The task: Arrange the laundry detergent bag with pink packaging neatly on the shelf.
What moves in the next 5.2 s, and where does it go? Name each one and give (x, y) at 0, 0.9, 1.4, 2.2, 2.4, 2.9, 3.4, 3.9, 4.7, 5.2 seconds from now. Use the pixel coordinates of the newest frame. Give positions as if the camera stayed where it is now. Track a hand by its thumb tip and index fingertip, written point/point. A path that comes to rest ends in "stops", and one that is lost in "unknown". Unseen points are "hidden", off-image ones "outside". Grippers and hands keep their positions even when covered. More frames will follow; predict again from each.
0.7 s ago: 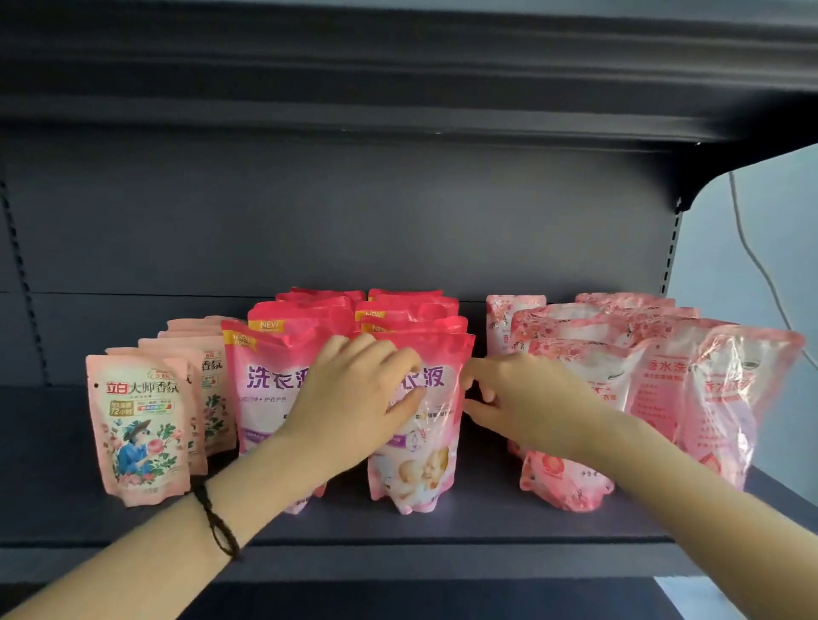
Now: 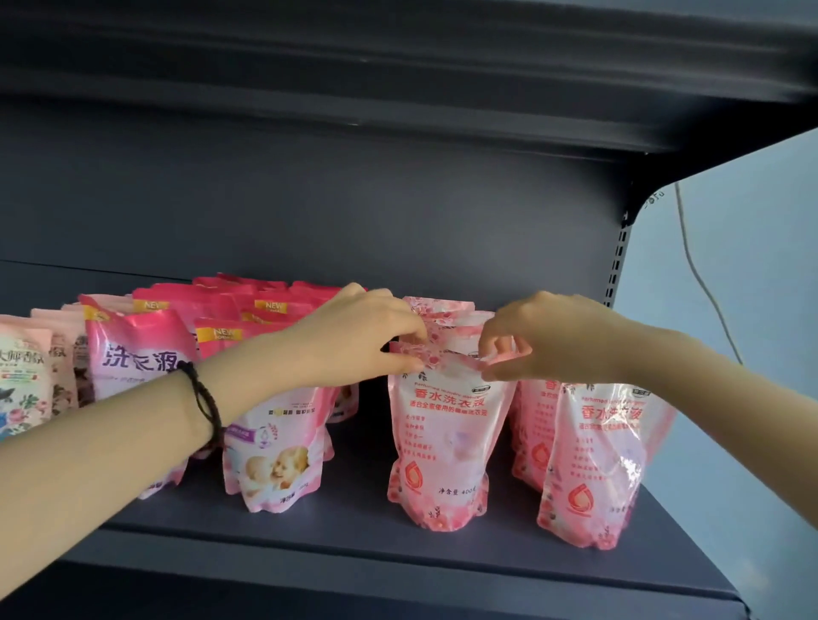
light pink floral detergent bag: (441, 307) (441, 307) (441, 307) (450, 318) (450, 315) (457, 304) stops
left hand: (430, 360)/(429, 346) (430, 321)/(409, 333) (415, 282)/(408, 274) (426, 303)/(420, 297) (427, 302)/(421, 297) (442, 276)/(435, 281) (430, 329)/(408, 318) (423, 318)/(404, 314) (426, 319)/(418, 326) (425, 314)/(424, 315)
right hand: (473, 370)/(481, 360) (476, 324)/(494, 332) (474, 281)/(473, 279) (474, 300)/(482, 301) (475, 299)/(488, 299) (480, 284)/(486, 286) (495, 331)/(498, 322) (486, 329)/(498, 326) (482, 324)/(492, 335) (484, 318)/(495, 325)

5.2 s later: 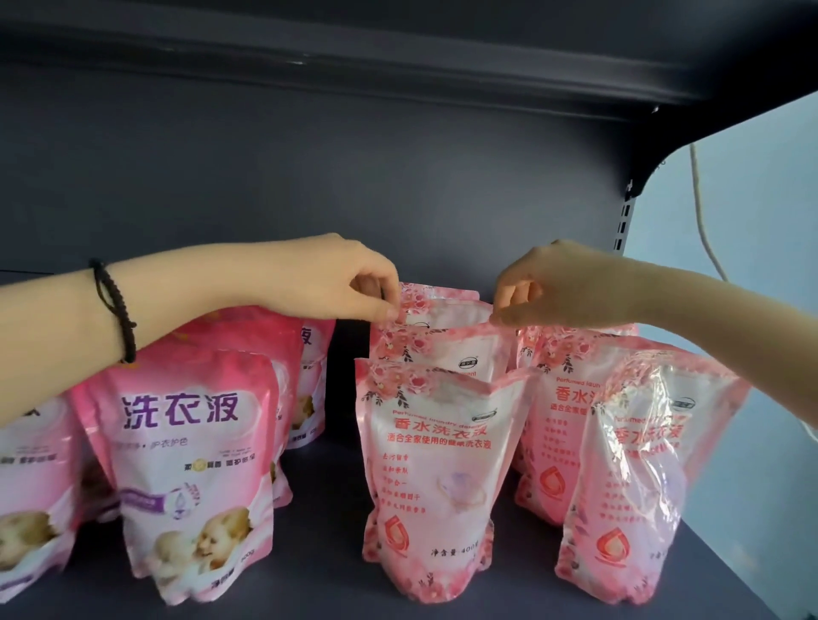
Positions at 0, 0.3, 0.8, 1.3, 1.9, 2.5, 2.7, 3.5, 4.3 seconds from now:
light pink floral detergent bag: (436, 479) (436, 479) (434, 464) (429, 452) (431, 437) (430, 444) stops
light pink floral detergent bag: (643, 476) (643, 476) (643, 476) (643, 476) (643, 476) (643, 476) (643, 476) (606, 450) (599, 445)
left hand: (403, 316)/(402, 317) (409, 305)/(429, 300) (368, 396)/(379, 393) (362, 366)/(365, 406) (370, 393)/(388, 435) (417, 484)/(396, 482) (481, 522)/(451, 499) (568, 428)/(597, 463) (570, 425)/(565, 466)
right hand: (481, 318)/(495, 327) (514, 274)/(504, 296) (516, 405)/(491, 423) (508, 388)/(496, 426) (505, 424)/(464, 449) (508, 493)/(522, 503) (551, 531)/(587, 531) (675, 458)/(682, 506) (666, 461)/(692, 516)

